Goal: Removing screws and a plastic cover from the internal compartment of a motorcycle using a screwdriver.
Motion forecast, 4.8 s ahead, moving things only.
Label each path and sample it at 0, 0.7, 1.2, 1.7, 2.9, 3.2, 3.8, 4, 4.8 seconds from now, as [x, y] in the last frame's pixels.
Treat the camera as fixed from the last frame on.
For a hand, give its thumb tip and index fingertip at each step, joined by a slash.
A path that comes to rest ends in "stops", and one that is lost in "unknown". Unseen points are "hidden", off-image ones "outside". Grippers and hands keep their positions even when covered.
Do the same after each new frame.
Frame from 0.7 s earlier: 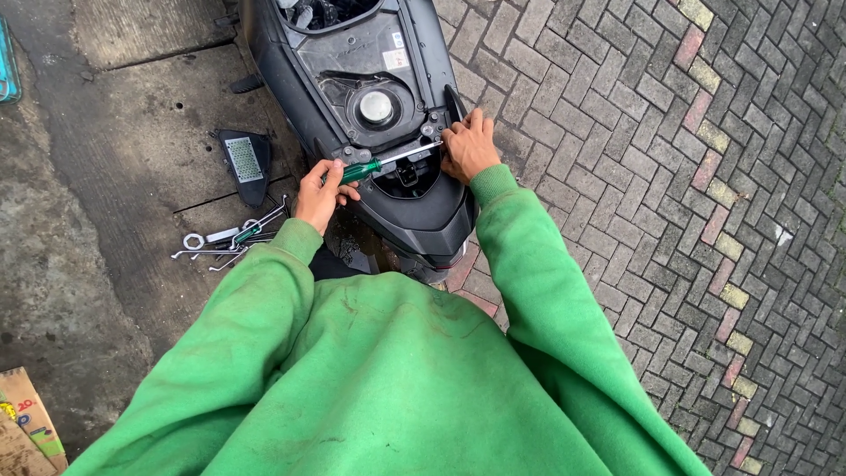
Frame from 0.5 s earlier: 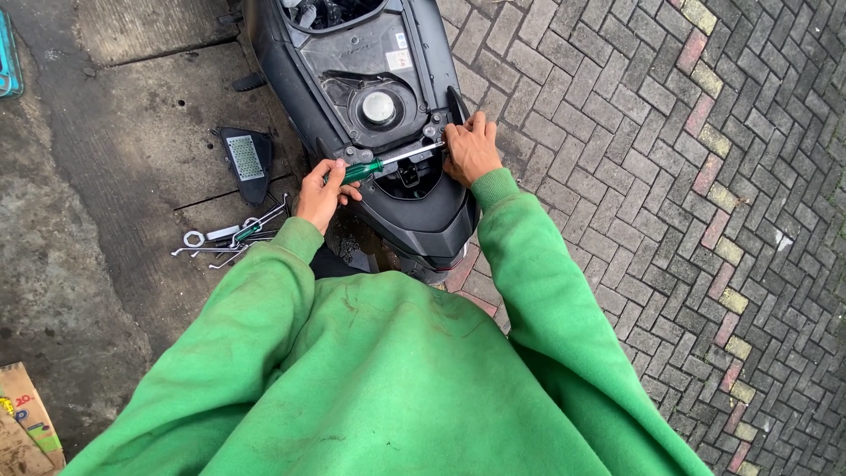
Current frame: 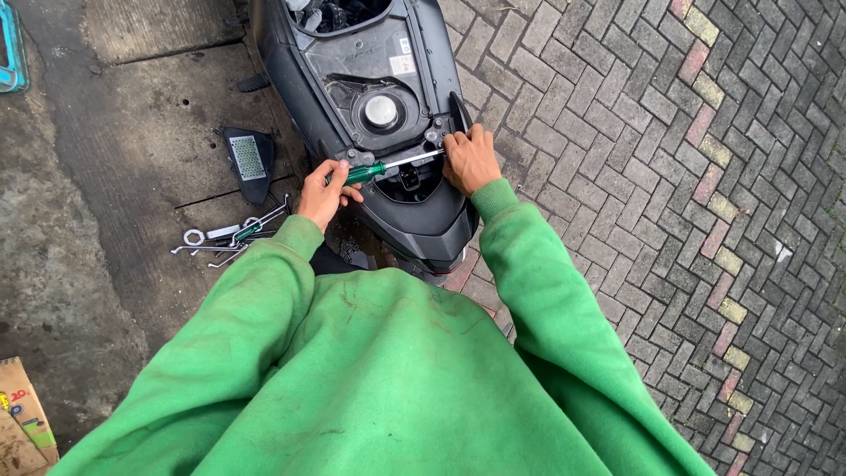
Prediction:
green-handled screwdriver: [385, 165] [364, 137] [400, 161] [397, 165] [388, 92] [377, 97] [313, 80] [315, 96] [380, 75]
small metal screw: hidden [467, 152] [524, 148] [519, 161] [455, 162] [448, 174] [372, 145] hidden hidden
left hand: [344, 164]/[352, 172] [356, 179]/[378, 175] [384, 190]/[406, 192] [376, 186]/[394, 189] [443, 184]/[438, 157] [442, 177]/[439, 162] [362, 141]/[365, 132] [350, 137]/[345, 134] [378, 103]/[365, 90]
right hand: [446, 169]/[451, 149] [472, 158]/[475, 141] [525, 158]/[519, 136] [536, 165]/[519, 139] [443, 168]/[469, 151] [436, 174]/[484, 122] [424, 184]/[426, 162] [419, 186]/[414, 170] [417, 182]/[412, 173]

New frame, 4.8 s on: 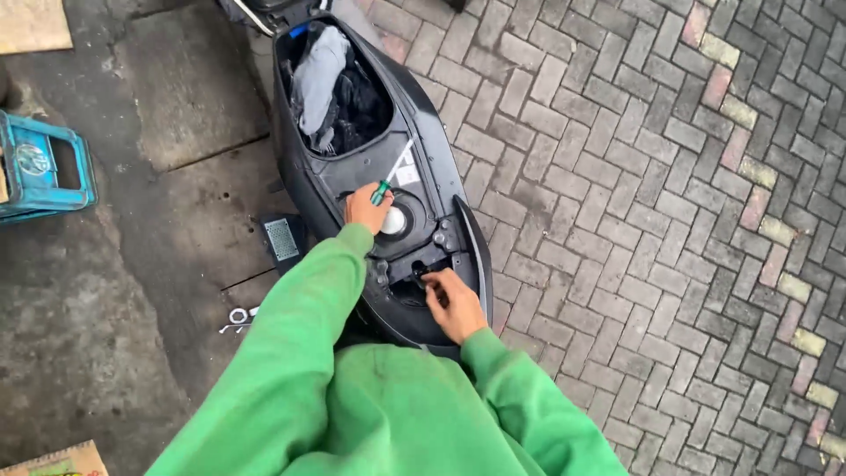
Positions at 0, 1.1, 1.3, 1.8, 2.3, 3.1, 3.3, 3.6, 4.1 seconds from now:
green-handled screwdriver: [391, 173] [435, 287] [432, 284] [433, 283] [403, 263] [405, 278] [334, 267] [228, 333] [212, 345]
gray V-shaped plastic cover: [426, 325] [426, 325] [426, 325] [456, 338] [478, 366] [546, 235] [433, 209] [387, 193] [382, 186]
left hand: [391, 199]/[379, 187] [430, 313]/[418, 288] [429, 317]/[418, 289] [419, 313]/[419, 308] [408, 293]/[409, 288] [402, 293]/[395, 296] [351, 289]/[352, 296] [258, 340]/[259, 349] [234, 361]/[232, 374]
right hand: [429, 288]/[423, 280] [522, 290]/[517, 282] [482, 356]/[477, 351] [464, 366]/[474, 369] [495, 392]/[492, 380] [522, 280]/[530, 273] [434, 246]/[443, 238] [395, 228]/[405, 219] [391, 224]/[423, 193]

